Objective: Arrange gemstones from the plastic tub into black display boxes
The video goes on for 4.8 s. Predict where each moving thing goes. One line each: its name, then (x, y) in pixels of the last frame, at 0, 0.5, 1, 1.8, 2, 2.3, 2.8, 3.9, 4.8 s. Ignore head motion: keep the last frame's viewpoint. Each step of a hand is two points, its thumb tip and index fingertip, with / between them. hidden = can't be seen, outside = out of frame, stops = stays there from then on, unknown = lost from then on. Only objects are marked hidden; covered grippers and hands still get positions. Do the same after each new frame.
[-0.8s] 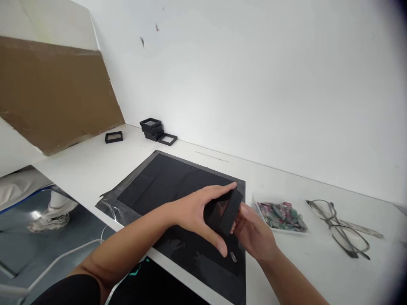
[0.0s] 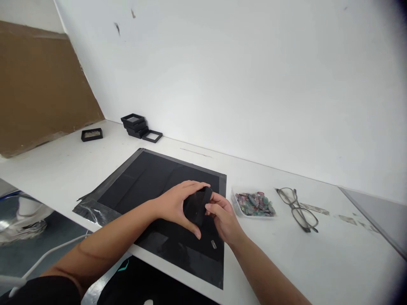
black hinged display box: (198, 207) (197, 208) (193, 194) (185, 186) (185, 187) (183, 188) (184, 184) (186, 179) (186, 179)
clear plastic tub of gemstones: (254, 203) (254, 203) (254, 203) (254, 203) (254, 203) (254, 203) (254, 203) (254, 201) (224, 210)
left hand: (196, 240)/(211, 186) (194, 240)/(210, 191) (186, 199)/(196, 164) (175, 165)/(178, 161) (175, 165)/(180, 170) (180, 164)/(180, 174) (192, 184)/(178, 154) (197, 200)/(200, 196) (205, 241)/(206, 223)
right hand: (205, 205)/(206, 207) (202, 206)/(204, 210) (210, 206)/(211, 212) (197, 202)/(198, 206) (193, 206)/(194, 206) (186, 213)/(194, 215) (204, 206)/(205, 211) (273, 200)/(282, 220) (243, 215)/(245, 222)

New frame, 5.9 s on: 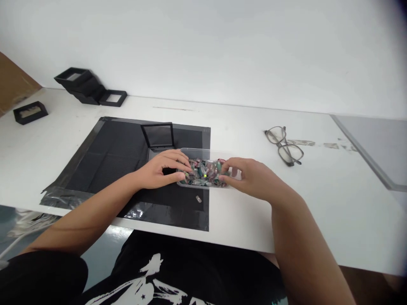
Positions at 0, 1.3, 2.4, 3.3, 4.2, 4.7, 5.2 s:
clear plastic tub of gemstones: (203, 170) (194, 165) stops
pale gray translucent gemstone: hidden hidden (197, 194) (160, 159) hidden hidden hidden
left hand: (187, 178)/(193, 175) (186, 177)/(190, 178) (191, 193)/(194, 185) (160, 154)/(158, 155) (163, 165)/(160, 158) (171, 170)/(174, 154) (177, 179)/(183, 163)
right hand: (223, 175)/(223, 177) (211, 167)/(211, 165) (201, 195)/(200, 192) (204, 185)/(203, 171) (216, 158)/(217, 159) (208, 166)/(207, 165) (208, 164)/(209, 167)

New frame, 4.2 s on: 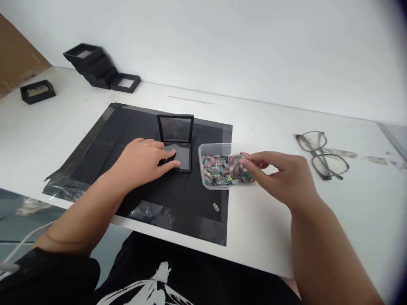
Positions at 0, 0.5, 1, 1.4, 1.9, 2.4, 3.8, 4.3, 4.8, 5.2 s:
small green gemstone: hidden hidden hidden hidden hidden hidden (250, 150) (217, 159) hidden hidden
left hand: (177, 163)/(173, 154) (189, 171)/(192, 152) (195, 182)/(203, 164) (192, 172)/(197, 167) (192, 168)/(193, 165) (195, 172)/(195, 169) (195, 172)/(195, 171) (196, 172)/(198, 167) (197, 175)/(198, 168) (197, 175)/(198, 168)
right hand: (244, 161)/(243, 163) (229, 169)/(226, 168) (229, 167)/(229, 170) (212, 158)/(205, 156) (213, 162)/(209, 162) (221, 166)/(228, 165) (250, 144)/(249, 155) (216, 162)/(216, 162) (214, 165)/(211, 163) (218, 165)/(219, 167)

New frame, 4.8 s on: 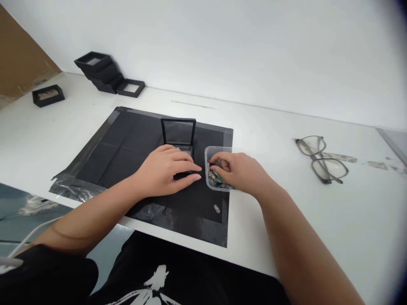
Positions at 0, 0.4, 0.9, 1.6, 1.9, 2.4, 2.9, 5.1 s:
pale gray translucent gemstone: hidden hidden hidden hidden hidden (178, 152) (177, 151) (180, 194)
gray-green gemstone: hidden hidden (234, 159) (240, 155) (245, 164) (232, 172) hidden hidden
left hand: (198, 176)/(199, 170) (198, 176)/(199, 170) (198, 177)/(199, 171) (197, 174)/(199, 168) (198, 173)/(199, 168) (185, 168)/(178, 158) (183, 154)/(181, 149) (162, 205)/(189, 170)
right hand: (215, 167)/(212, 166) (219, 167)/(220, 169) (236, 165)/(229, 162) (242, 154)/(238, 124) (247, 160)/(245, 122) (230, 168)/(224, 144) (226, 169)/(220, 161) unknown

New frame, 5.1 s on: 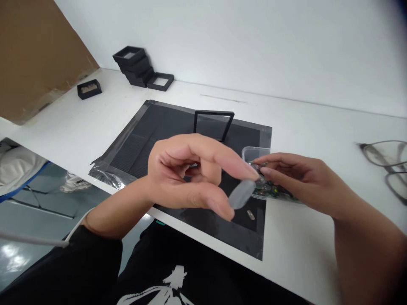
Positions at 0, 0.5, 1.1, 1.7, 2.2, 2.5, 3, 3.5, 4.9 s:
pale gray translucent gemstone: (242, 194) (246, 196) (193, 142) (198, 144) stops
left hand: (226, 205)/(242, 166) (255, 212)/(257, 196) (195, 144)/(191, 141) (196, 147)/(195, 144) (200, 162)/(200, 144) (201, 164)/(198, 145) (202, 159)/(196, 141) (197, 152)/(198, 147) (193, 143)/(200, 141)

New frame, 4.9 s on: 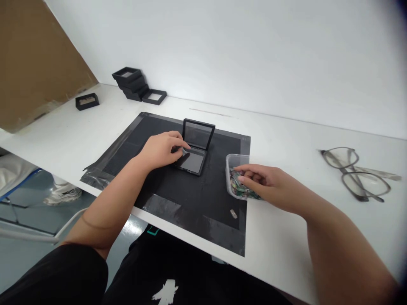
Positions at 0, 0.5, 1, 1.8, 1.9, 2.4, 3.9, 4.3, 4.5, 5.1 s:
left hand: (182, 150)/(188, 149) (181, 151)/(186, 154) (185, 151)/(189, 143) (188, 161)/(183, 152) (189, 161)/(183, 153) (191, 157)/(185, 147) (198, 154)/(190, 138) (200, 157)/(193, 146) (201, 156)/(193, 149) (201, 159)/(195, 153)
right hand: (238, 178)/(233, 174) (238, 176)/(234, 174) (238, 177)/(234, 174) (239, 177)/(235, 170) (239, 177)/(235, 171) (242, 179)/(236, 172) (244, 174)/(243, 178) (248, 167)/(243, 172) (247, 169)/(243, 170) (255, 169)/(254, 172)

